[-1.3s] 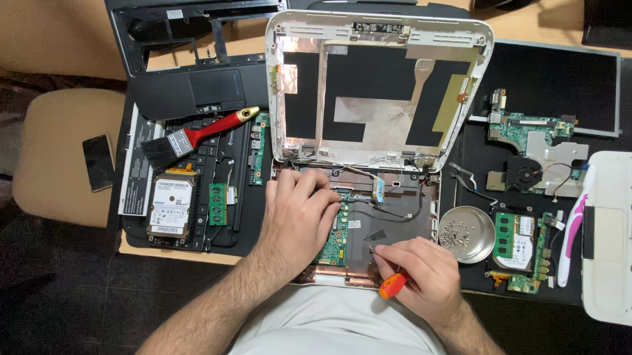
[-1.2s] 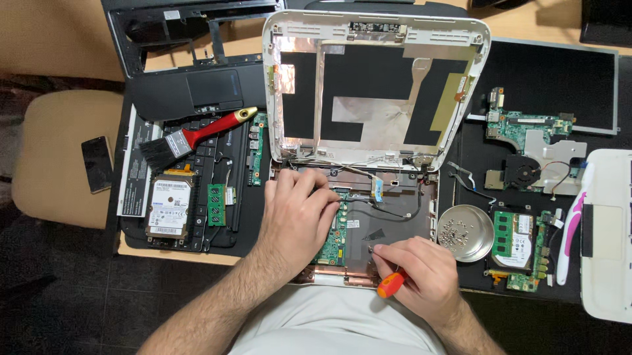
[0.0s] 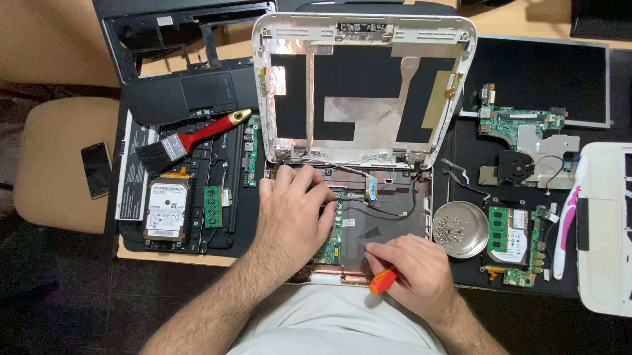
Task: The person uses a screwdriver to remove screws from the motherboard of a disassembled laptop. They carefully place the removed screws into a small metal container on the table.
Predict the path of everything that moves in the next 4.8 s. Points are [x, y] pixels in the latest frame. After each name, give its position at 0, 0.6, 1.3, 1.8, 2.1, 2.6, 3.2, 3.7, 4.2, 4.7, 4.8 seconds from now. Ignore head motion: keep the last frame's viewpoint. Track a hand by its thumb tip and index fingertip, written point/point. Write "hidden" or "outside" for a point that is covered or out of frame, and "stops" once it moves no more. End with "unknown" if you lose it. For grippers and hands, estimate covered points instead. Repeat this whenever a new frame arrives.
orange-handled screwdriver: [383, 280] [383, 280] [379, 282] [381, 281] [379, 281] [378, 281] [376, 279] [376, 273] [364, 259] [368, 271] [396, 285]
left hand: [332, 203]/[328, 202] [321, 195]/[321, 202] [334, 202]/[322, 198] [330, 211]/[318, 204] [334, 238]/[328, 211] [339, 241]/[331, 208] [320, 245]/[311, 224] [344, 231]/[331, 197] [342, 221]/[334, 198] [320, 226]/[315, 212] [294, 227]/[287, 229]
right hand: [366, 254]/[370, 248] [366, 254]/[370, 248] [364, 256]/[366, 250] [365, 256]/[368, 250] [365, 256]/[367, 249] [364, 256]/[366, 251] [362, 255]/[364, 250] [365, 246]/[361, 235] [378, 246]/[347, 213] [363, 249]/[346, 231] [377, 261]/[367, 242]

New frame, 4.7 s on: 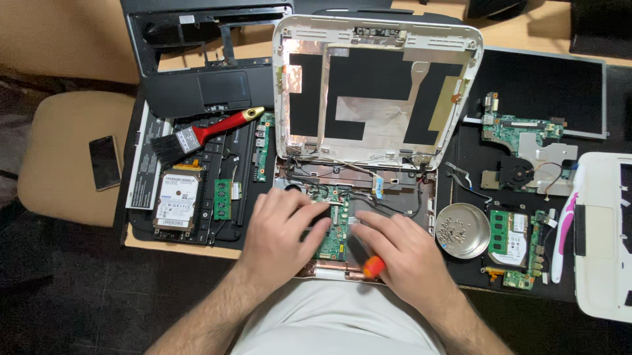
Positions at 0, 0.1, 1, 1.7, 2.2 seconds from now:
orange-handled screwdriver: [374, 266] [401, 280] [397, 274] [392, 271] [390, 271]
left hand: [329, 220]/[325, 206] [304, 220]/[297, 222] [312, 222]/[299, 191] [312, 218]/[293, 186] [317, 218]/[296, 182]
right hand: [370, 245]/[354, 226] [383, 256]/[375, 237] [376, 258]/[374, 245] [372, 255]/[373, 246] [371, 256]/[372, 246]

